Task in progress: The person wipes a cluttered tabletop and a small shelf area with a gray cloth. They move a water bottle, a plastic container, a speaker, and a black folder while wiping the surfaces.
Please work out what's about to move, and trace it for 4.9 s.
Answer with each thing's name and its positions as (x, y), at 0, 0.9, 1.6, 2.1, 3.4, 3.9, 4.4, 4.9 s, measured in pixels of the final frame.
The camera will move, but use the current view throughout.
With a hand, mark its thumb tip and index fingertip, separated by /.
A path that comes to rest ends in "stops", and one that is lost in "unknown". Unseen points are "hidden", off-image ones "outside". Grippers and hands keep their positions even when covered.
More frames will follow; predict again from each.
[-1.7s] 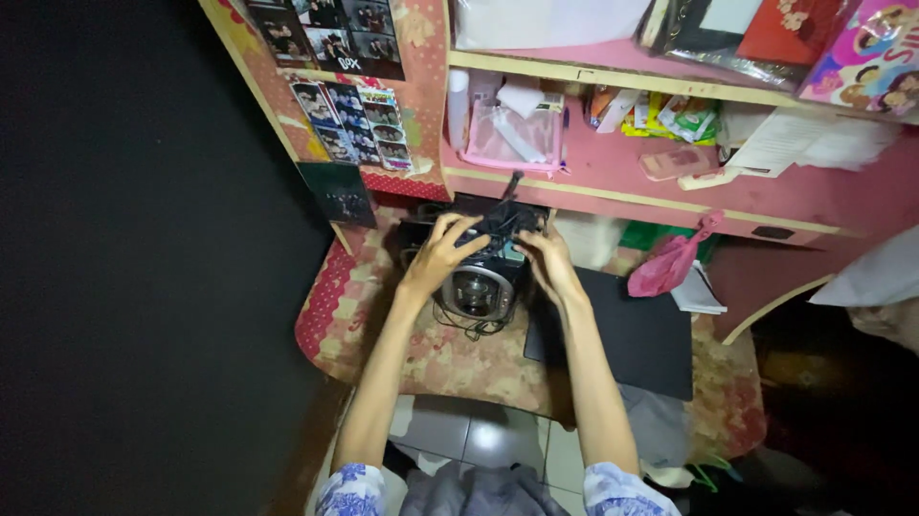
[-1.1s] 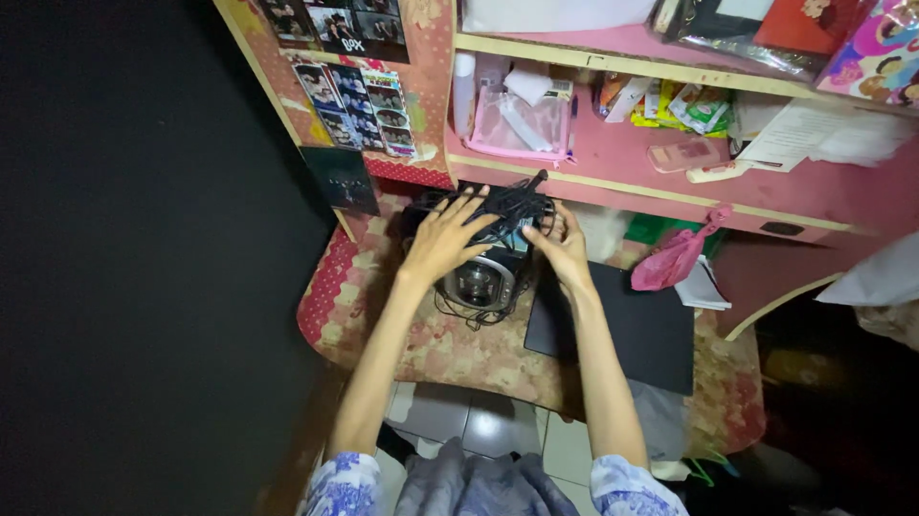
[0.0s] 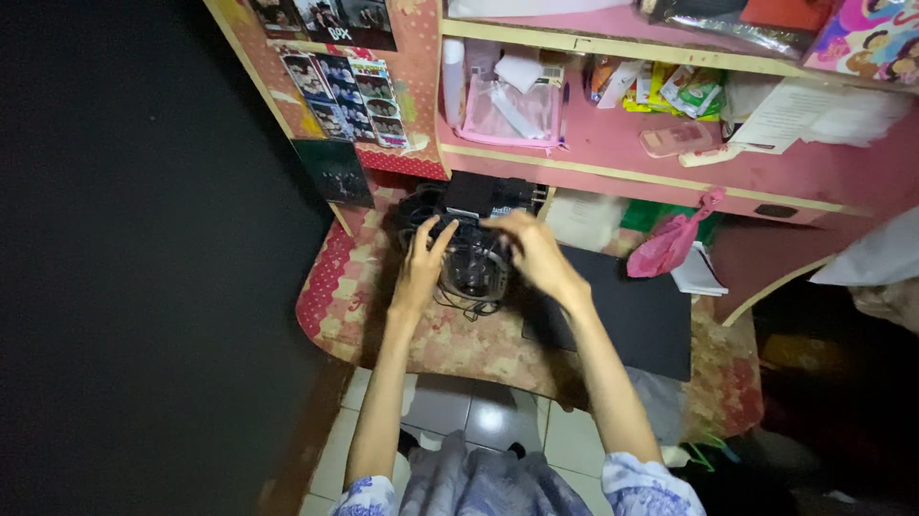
black power adapter with cable: (477, 196) (481, 172) (490, 210) (484, 194) stops
gray cloth: (656, 406) (656, 406) (656, 406) (656, 406) (611, 313) (629, 314) stops
stack of white papers: (698, 272) (698, 272) (698, 272) (698, 272) (698, 272) (698, 272) (706, 267) (735, 322)
left hand: (440, 247)/(456, 223) (479, 221)/(473, 208) (476, 234)/(474, 191) (474, 220)/(474, 185) (535, 351)/(537, 318) (539, 351)/(553, 305) (546, 354)/(556, 312) (616, 323)/(625, 333)
right hand: (501, 235)/(485, 222) (524, 199)/(518, 150) (522, 240)/(517, 226) (507, 230)/(500, 199) (566, 329)/(586, 306) (654, 290)/(656, 294) (693, 283)/(699, 280) (716, 373)/(730, 362)

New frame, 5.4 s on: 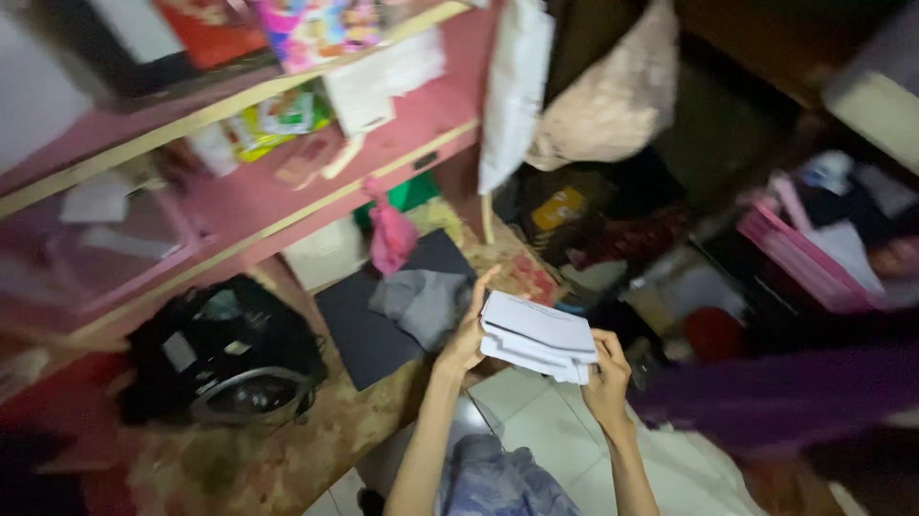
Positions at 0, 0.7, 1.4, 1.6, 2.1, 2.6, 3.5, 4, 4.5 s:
stack of white papers: (537, 337) (618, 372) (567, 422) (583, 395) (752, 140) (848, 2) outside outside hidden
left hand: (504, 314)/(500, 271) (561, 365)/(558, 362) (557, 400)/(551, 371) (563, 366)/(550, 319) (689, 231)/(684, 172) (754, 91)/(743, 60) (830, 21)/outside (632, 107)/(637, 82) (398, 349)/(382, 337)
right hand: (574, 353)/(573, 341) (645, 399)/(671, 383) (589, 459)/(605, 430) (590, 434)/(611, 414) (685, 215)/(715, 196) (793, 93)/(809, 36) (830, 72)/(840, 42) (690, 109)/(681, 94) (435, 298)/(427, 277)

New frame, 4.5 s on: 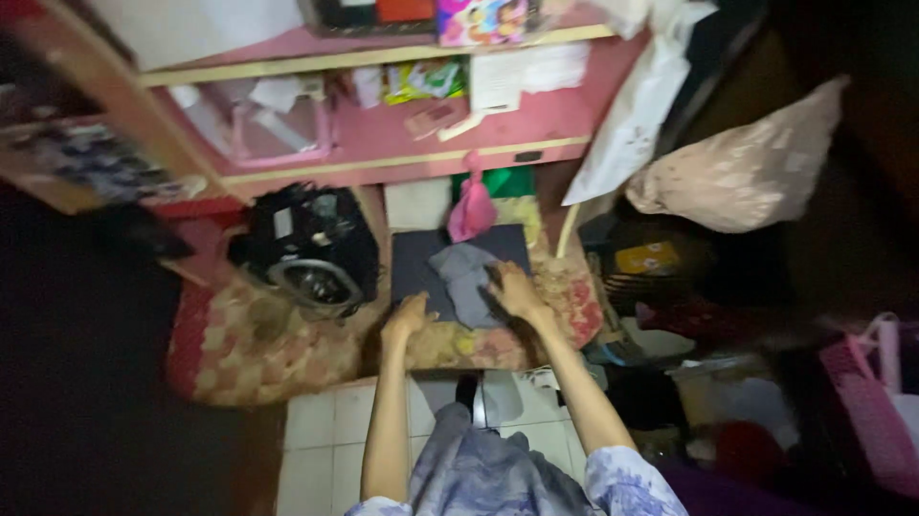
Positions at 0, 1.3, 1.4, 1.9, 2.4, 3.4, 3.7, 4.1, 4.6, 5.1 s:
gray cloth: (468, 282) (415, 289) (420, 280) (506, 273) (482, 314) (490, 342) (501, 343) (455, 345) (461, 349) (461, 349)
green hanger with white garment: (546, 380) (546, 380) (546, 380) (546, 380) (546, 380) (546, 380) (546, 380) (546, 380) (546, 380) (583, 406)
left hand: (438, 312)/(431, 297) (404, 337)/(387, 313) (407, 335)/(389, 314) (405, 329)/(391, 313) (405, 329)/(388, 299) (399, 324)/(399, 301) (395, 322)/(394, 298) (393, 320)/(394, 296) (481, 321)/(493, 309) (594, 391)/(608, 387)
right hand: (487, 284)/(489, 263) (380, 313)/(376, 285) (385, 300)/(389, 276) (453, 260)/(465, 250) (452, 334)/(449, 308) (475, 361)/(461, 347) (474, 356)/(467, 344) (437, 369)/(427, 348) (560, 369)/(555, 355) (617, 416)/(606, 405)

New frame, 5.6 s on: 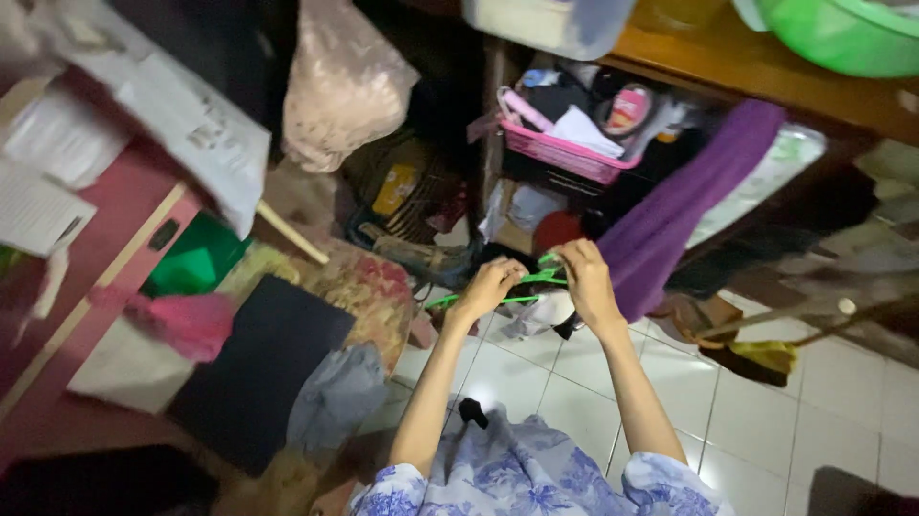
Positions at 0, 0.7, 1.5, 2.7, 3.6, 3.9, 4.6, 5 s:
gray cloth: (336, 397) (336, 397) (336, 397) (336, 397) (347, 400) (372, 331) (259, 337) (392, 283)
green hanger with white garment: (528, 290) (592, 240) (615, 225) (613, 217) hidden hidden hidden hidden
left hand: (519, 276)/(524, 277) (583, 200)/(582, 200) (558, 220)/(555, 208) (444, 240)/(449, 226) (267, 463)/(259, 451) (259, 499)/(245, 483) (291, 458)/(263, 448) (292, 448)/(264, 445)
right hand: (558, 259)/(549, 257) (623, 241)/(612, 237) (642, 227)/(630, 228) (598, 220)/(610, 209) (342, 439)/(320, 434) (348, 348)/(341, 334) (228, 375)/(225, 360) (360, 309)/(356, 292)

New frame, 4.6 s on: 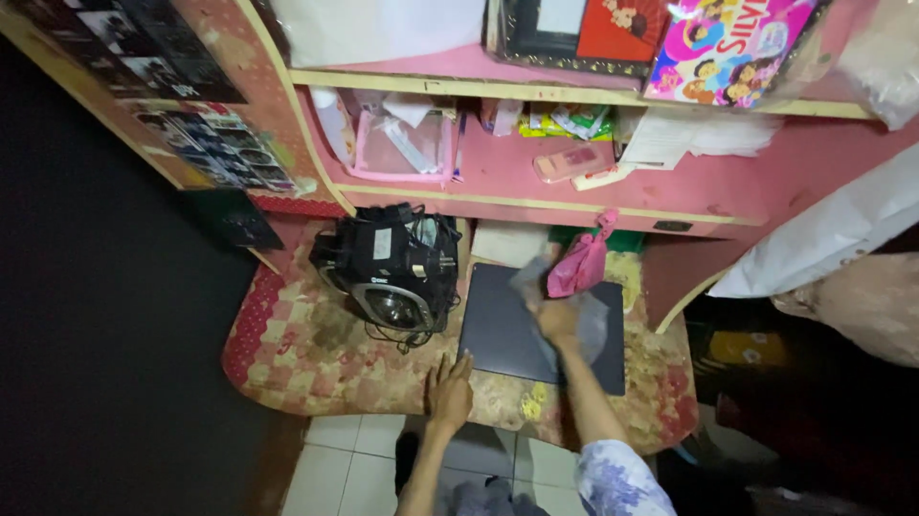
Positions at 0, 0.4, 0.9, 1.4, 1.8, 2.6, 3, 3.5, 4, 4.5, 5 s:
gray cloth: (563, 307) (668, 410) (665, 390) (566, 357) (602, 339) (614, 422) (642, 428) (635, 431) (534, 431) (334, 387) (329, 380)
left hand: (472, 381)/(473, 352) (478, 377)/(474, 351) (471, 386)/(469, 352) (475, 390)/(476, 355) (473, 389)/(473, 353) (462, 380)/(467, 358) (466, 351)/(457, 344) (459, 368)/(457, 345) (359, 396)/(356, 381) (276, 416)/(277, 398) (247, 399)/(248, 376)
right hand: (525, 300)/(533, 289) (626, 388)/(638, 374) (629, 364)/(648, 350) (523, 351)/(524, 336) (557, 321)/(568, 315) (572, 443)/(571, 415) (598, 371)/(605, 357) (603, 428)/(635, 391) (492, 433)/(512, 399) (306, 424)/(297, 392) (291, 396)/(305, 362)

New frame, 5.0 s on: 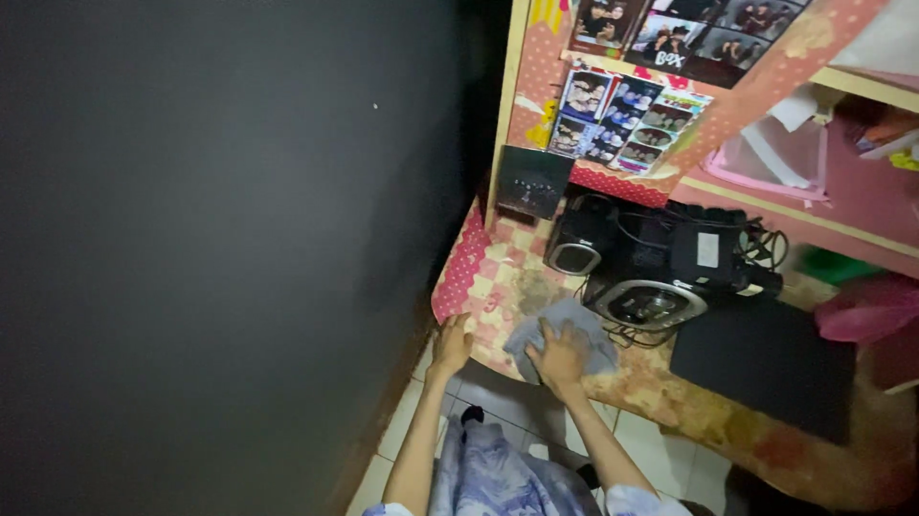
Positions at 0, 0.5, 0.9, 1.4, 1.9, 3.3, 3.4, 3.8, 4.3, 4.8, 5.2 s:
gray cloth: (561, 341) (477, 269) (480, 258) (496, 287) (459, 264) (612, 373) (634, 374) (594, 374) (592, 372) (609, 379) (645, 377)
flat black laptop-like folder: (764, 364) (764, 364) (764, 364) (764, 364) (764, 364) (764, 364) (764, 364) (764, 364) (776, 360) (791, 354) (896, 466)
left hand: (471, 336)/(471, 314) (426, 319)/(429, 297) (413, 318)/(419, 299) (444, 298)/(446, 278) (489, 274)/(489, 267) (645, 396)/(655, 382) (665, 395)/(677, 387) (625, 377)/(628, 362) (619, 377)/(629, 359) (641, 392)/(648, 372) (687, 389)/(691, 375)
right hand: (525, 346)/(540, 317) (473, 281)/(481, 256) (463, 273)/(458, 245) (489, 303)/(494, 268) (670, 310)/(663, 301) (744, 415)/(735, 411) (761, 423)/(760, 417) (744, 404)/(746, 405) (781, 393)/(770, 404) (801, 373)/(799, 376) outside/(915, 505)

